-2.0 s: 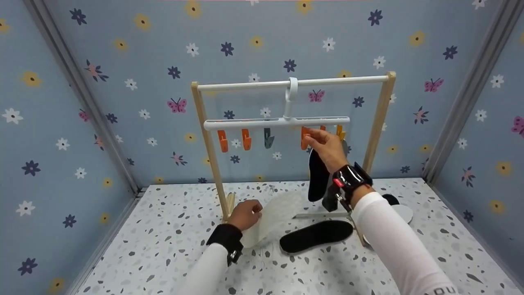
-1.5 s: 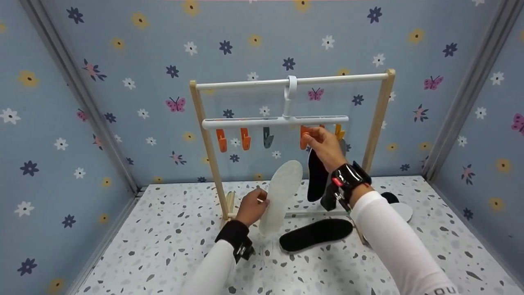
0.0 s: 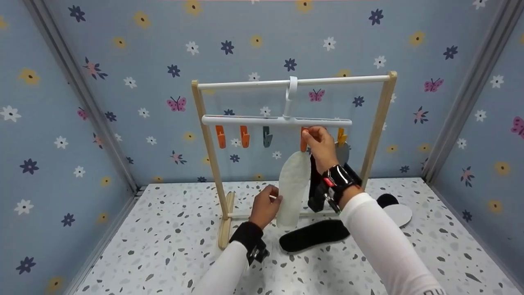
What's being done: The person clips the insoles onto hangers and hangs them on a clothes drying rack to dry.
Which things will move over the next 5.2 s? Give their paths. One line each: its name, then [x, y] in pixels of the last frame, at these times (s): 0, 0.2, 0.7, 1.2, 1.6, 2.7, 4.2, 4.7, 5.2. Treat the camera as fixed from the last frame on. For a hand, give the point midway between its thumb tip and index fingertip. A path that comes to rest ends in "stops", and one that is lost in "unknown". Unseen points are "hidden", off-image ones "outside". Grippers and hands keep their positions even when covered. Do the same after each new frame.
off-white insole: [293, 189] [293, 189] [297, 183] [296, 182] [295, 180] [301, 172] stops
left hand: [275, 192] [276, 191] [281, 186] [280, 186] [278, 186] [271, 202] [271, 201] [269, 186] [264, 165]
right hand: [298, 128] [299, 128] [298, 129] [296, 130] [295, 130] [301, 139] [316, 220] [315, 237] [317, 236]

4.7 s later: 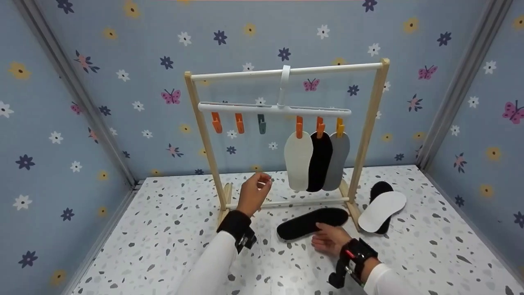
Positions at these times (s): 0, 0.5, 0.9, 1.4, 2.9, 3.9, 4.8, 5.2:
black insole: [312, 223] [312, 222] [312, 222] [313, 226] [282, 222] [276, 193] [274, 186] [275, 186]
left hand: [266, 176] [260, 156] [255, 143] unknown
right hand: [312, 225] [314, 224] [312, 226] [314, 222] [285, 213] [278, 187] [276, 179] [276, 178]

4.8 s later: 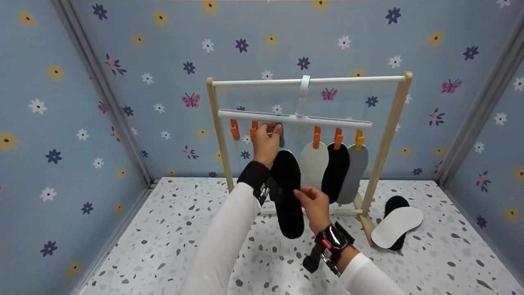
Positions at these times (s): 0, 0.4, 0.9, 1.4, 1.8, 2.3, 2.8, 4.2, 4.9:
black insole: [287, 194] [288, 194] [287, 191] [288, 188] [289, 188] [290, 185] [288, 180] [280, 168] [280, 168]
left hand: [274, 123] [275, 122] [275, 122] [276, 123] [277, 124] [278, 125] [277, 125] [275, 132] [266, 144]
right hand: [289, 187] [290, 186] [290, 183] [290, 179] [290, 179] [294, 182] [297, 187] [301, 202] [311, 204]

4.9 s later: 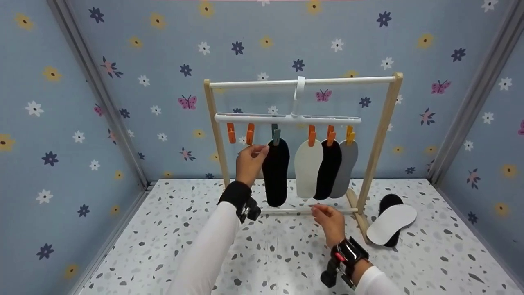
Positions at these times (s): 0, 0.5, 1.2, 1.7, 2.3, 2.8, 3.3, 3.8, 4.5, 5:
left hand: [263, 144] [254, 142] [250, 132] [251, 129] [251, 123] [253, 120] [248, 117] [248, 116] [249, 119] [250, 120]
right hand: [307, 203] [335, 207] [373, 211] [395, 220] [389, 229] [390, 229] [390, 228] [390, 228] [390, 225] [380, 226]

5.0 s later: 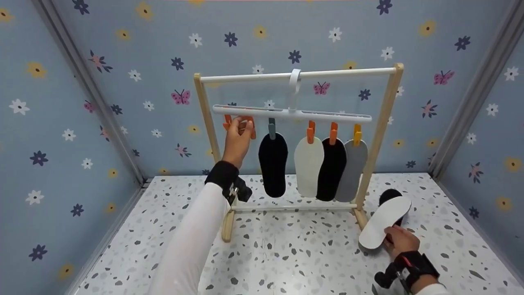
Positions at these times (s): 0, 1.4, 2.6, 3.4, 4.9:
white insole: [384, 221] [330, 220] [267, 205] [265, 192] [262, 182]
right hand: [379, 222] [329, 225] [272, 206] [269, 195] [266, 186]

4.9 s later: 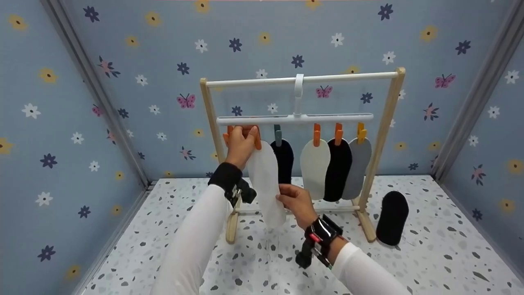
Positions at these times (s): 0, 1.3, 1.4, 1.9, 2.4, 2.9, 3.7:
white insole: [266, 184] [268, 179] [267, 179] [268, 176] [268, 172] [268, 168] [262, 171]
left hand: [249, 124] [252, 126] [251, 126] [252, 127] [253, 128] [256, 131] [255, 140]
right hand: [270, 188] [278, 197] [279, 199] [290, 205] [317, 207] [350, 206] [395, 222]

